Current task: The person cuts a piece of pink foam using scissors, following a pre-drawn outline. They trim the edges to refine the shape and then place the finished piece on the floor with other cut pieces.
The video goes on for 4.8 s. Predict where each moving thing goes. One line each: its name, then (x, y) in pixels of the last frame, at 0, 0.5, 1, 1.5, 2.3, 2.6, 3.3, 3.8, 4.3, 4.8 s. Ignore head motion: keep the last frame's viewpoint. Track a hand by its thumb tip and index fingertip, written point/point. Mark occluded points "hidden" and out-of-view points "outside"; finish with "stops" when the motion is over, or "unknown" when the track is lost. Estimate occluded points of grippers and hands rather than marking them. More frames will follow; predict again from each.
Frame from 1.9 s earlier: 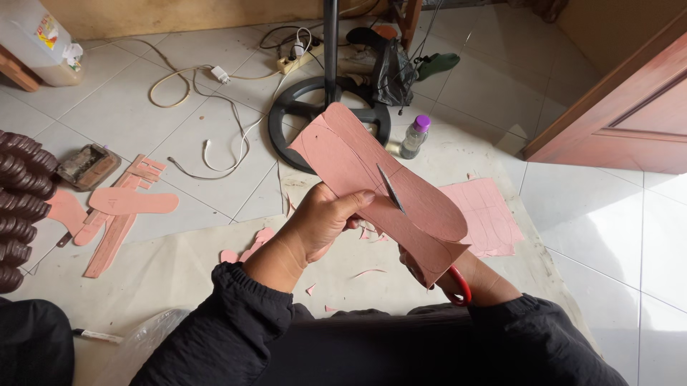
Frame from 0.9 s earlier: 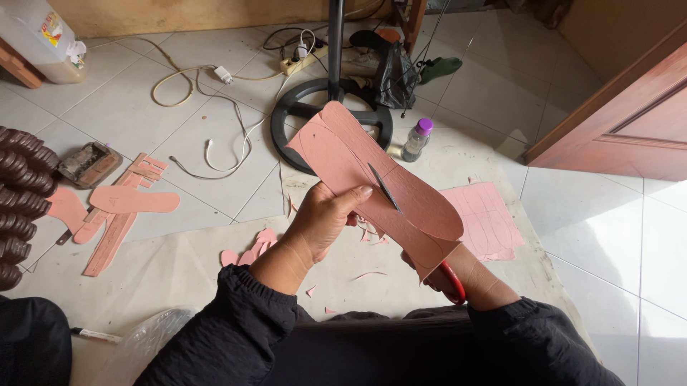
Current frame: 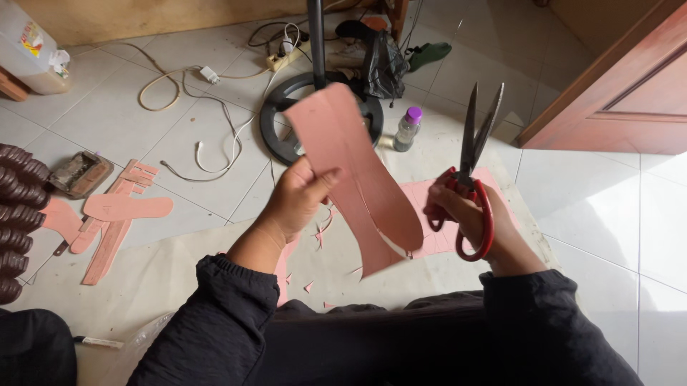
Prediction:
red-handled scissors: (465, 180) (441, 187) (409, 217) (397, 235) (393, 229) (397, 223) (406, 227) stops
pink foam sheet with drawn outline: (346, 184) (369, 197) (322, 154) (338, 160) (345, 172) (361, 183) (359, 192) (368, 203) stops
left hand: (337, 170)/(340, 164) (363, 200)/(367, 188) (327, 162)/(325, 151) (334, 167)/(331, 158) (342, 173)/(344, 171) (358, 185)/(365, 186) (351, 176)/(357, 180) (360, 186)/(364, 186) stops
right hand: (437, 191)/(434, 197) (411, 210)/(419, 209) (400, 241)/(400, 247) (394, 261)/(396, 271) (388, 241)/(386, 255) (390, 232)/(380, 245) (391, 253)/(396, 261) (389, 268)/(392, 265) (388, 262)/(399, 268) (389, 259)/(402, 265)

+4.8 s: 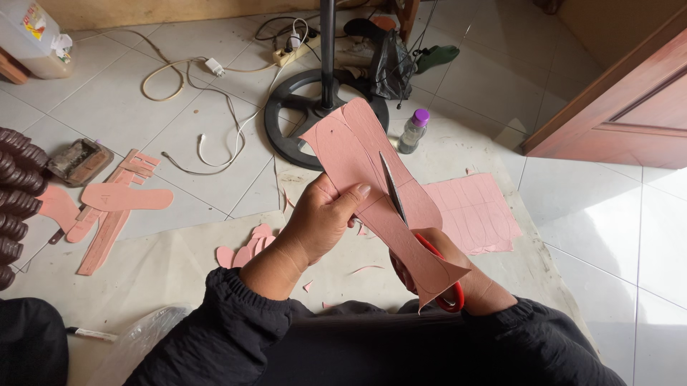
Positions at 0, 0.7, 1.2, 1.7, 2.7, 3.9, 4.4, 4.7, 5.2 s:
pink foam sheet with drawn outline: (372, 204) (371, 203) (370, 201) (378, 214) (380, 214) (381, 218) (381, 217) (380, 222) (385, 230)
left hand: (365, 187)/(366, 187) (363, 186)/(366, 186) (363, 185)/(365, 186) (371, 197)/(375, 194) (375, 198)/(375, 199) (376, 196)/(381, 185) (373, 193)/(383, 184) (355, 182)/(362, 179) (363, 189)/(373, 187)
right hand: (392, 263)/(405, 269) (394, 248)/(403, 263) (397, 250)/(399, 256) (394, 258)/(403, 260) (399, 253)/(400, 248) (392, 248)/(395, 251) (394, 244)/(395, 249) (393, 256)/(401, 258) (392, 255)/(399, 260)

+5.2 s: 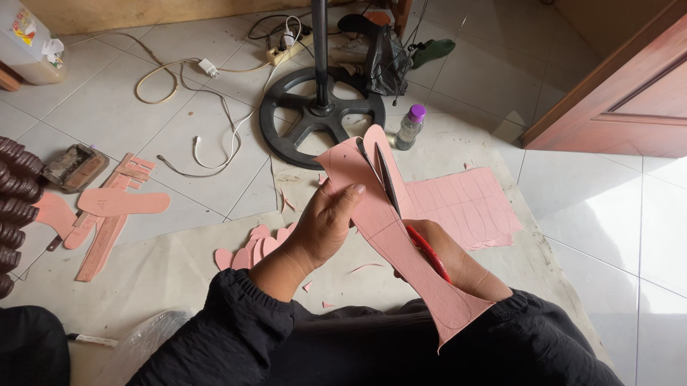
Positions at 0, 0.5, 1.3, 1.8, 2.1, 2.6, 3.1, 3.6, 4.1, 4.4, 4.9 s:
red-handled scissors: (404, 221) (400, 225) (462, 188) (425, 196) (421, 194) (430, 197) (430, 189) (429, 194) (429, 204) (446, 182) (484, 176)
pink foam sheet with drawn outline: (383, 228) (377, 230) (353, 220) (362, 251) (359, 257) (353, 261) (367, 247) (358, 260) (343, 269) (341, 223) (341, 279)
pink foam insole: hidden hidden (387, 209) (403, 222) (403, 228) (407, 236) (404, 232) (405, 234) (409, 245) (409, 219) (405, 196)
left hand: (359, 188)/(370, 186) (357, 185)/(366, 196) (348, 178)/(354, 168) (381, 209)/(369, 185) (383, 216)/(382, 190) (380, 221)/(388, 184) (382, 213)/(384, 186) (380, 220)/(387, 191) (377, 234)/(399, 203) (348, 189)/(332, 138) (387, 256)/(392, 213)
right hand: (391, 254)/(398, 258) (394, 240)/(399, 246) (430, 214)/(438, 217) (402, 225)/(415, 212) (391, 223)/(406, 212) (397, 227)/(413, 214) (393, 213)/(410, 207) (391, 227)/(413, 213) (392, 241)/(409, 226) (411, 205)/(421, 201) (442, 171)/(443, 180)

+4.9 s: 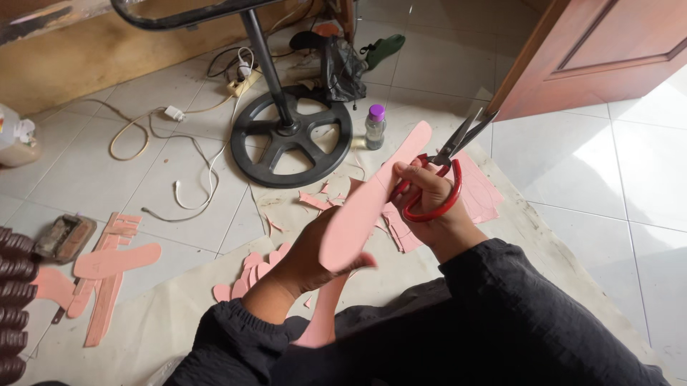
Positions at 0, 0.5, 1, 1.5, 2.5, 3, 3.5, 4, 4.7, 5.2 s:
red-handled scissors: (441, 161) (476, 150) (401, 186) (389, 207) (383, 222) (379, 224) (376, 224) stops
pink foam sheet with drawn outline: (330, 289) (305, 245) stops
pink foam insole: (372, 196) (337, 181) (331, 178) (305, 179) (307, 178) (308, 178) stops
left hand: (367, 258)/(365, 215) (305, 199)/(310, 192) (329, 188)/(335, 185) (317, 179)/(325, 174) (326, 184)/(330, 182) (324, 187)/(328, 184) stops
right hand: (401, 165)/(404, 173) (426, 158)/(437, 165) (365, 216)/(387, 211) (379, 246)/(377, 247) (379, 251)/(376, 244) (372, 246)/(381, 248) (364, 245)/(381, 252) (364, 246)/(381, 254) (367, 246)/(380, 253) (364, 242)/(379, 256)

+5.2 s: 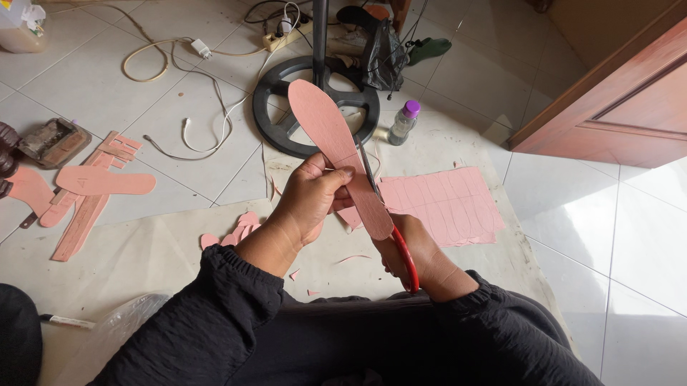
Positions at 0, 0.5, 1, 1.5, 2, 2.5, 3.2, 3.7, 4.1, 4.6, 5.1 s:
red-handled scissors: (386, 214) (384, 214) (382, 215) (409, 193) (491, 175) (480, 199) (515, 192) (518, 205) (469, 192) (438, 164) (432, 174)
pink foam sheet with drawn outline: (349, 217) (349, 217) (349, 217) (349, 217) (349, 217) (349, 217) (348, 177) (342, 178) (364, 157) (534, 8) (404, 86)
pink foam insole: (342, 157) (341, 157) (341, 165) (316, 144) (188, 156) (236, 263) (257, 230) (257, 230) (257, 230) hidden hidden
left hand: (348, 169)/(356, 165) (346, 170)/(354, 166) (345, 177)/(354, 173) (327, 160)/(329, 146) (187, 172)/(202, 202) (242, 231)/(206, 231) (362, 195)/(346, 196) (341, 212)/(316, 213) (343, 186)/(338, 191) (378, 129)/(382, 136) (390, 190)/(391, 178)
right hand: (372, 230)/(382, 247) (368, 229)/(380, 249) (370, 236)/(377, 247) (396, 203)/(394, 223) (472, 189)/(467, 196) (467, 211)/(459, 218) (495, 203)/(476, 210) (498, 211)/(483, 225) (453, 202)/(448, 222) (409, 173)/(407, 178) (396, 189)/(394, 186)

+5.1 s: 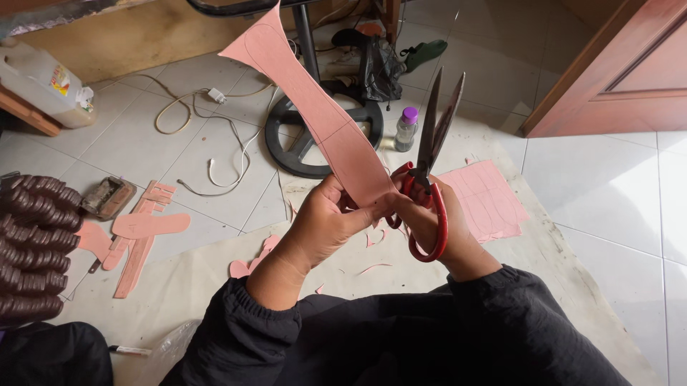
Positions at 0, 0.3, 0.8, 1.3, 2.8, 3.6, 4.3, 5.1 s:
red-handled scissors: (421, 177) (417, 187) (401, 198) (403, 200) (414, 211) (409, 216) stops
pink foam sheet with drawn outline: (322, 120) (283, 129) (288, 137) (291, 155) (298, 147) (306, 144) (314, 150) (320, 153)
left hand: (379, 198)/(381, 186) (347, 167)/(355, 162) (357, 170)/(364, 164) (362, 174)/(369, 167) (359, 180)/(369, 175) (363, 189)/(373, 185) (364, 194)/(369, 189) (368, 202)/(373, 198)
right hand: (388, 196)/(387, 193) (393, 210)/(391, 203) (388, 226)/(390, 220) (394, 223)/(397, 224) (412, 233)/(420, 241) (406, 239)/(414, 246) (402, 238)/(411, 248) (400, 238)/(407, 246)

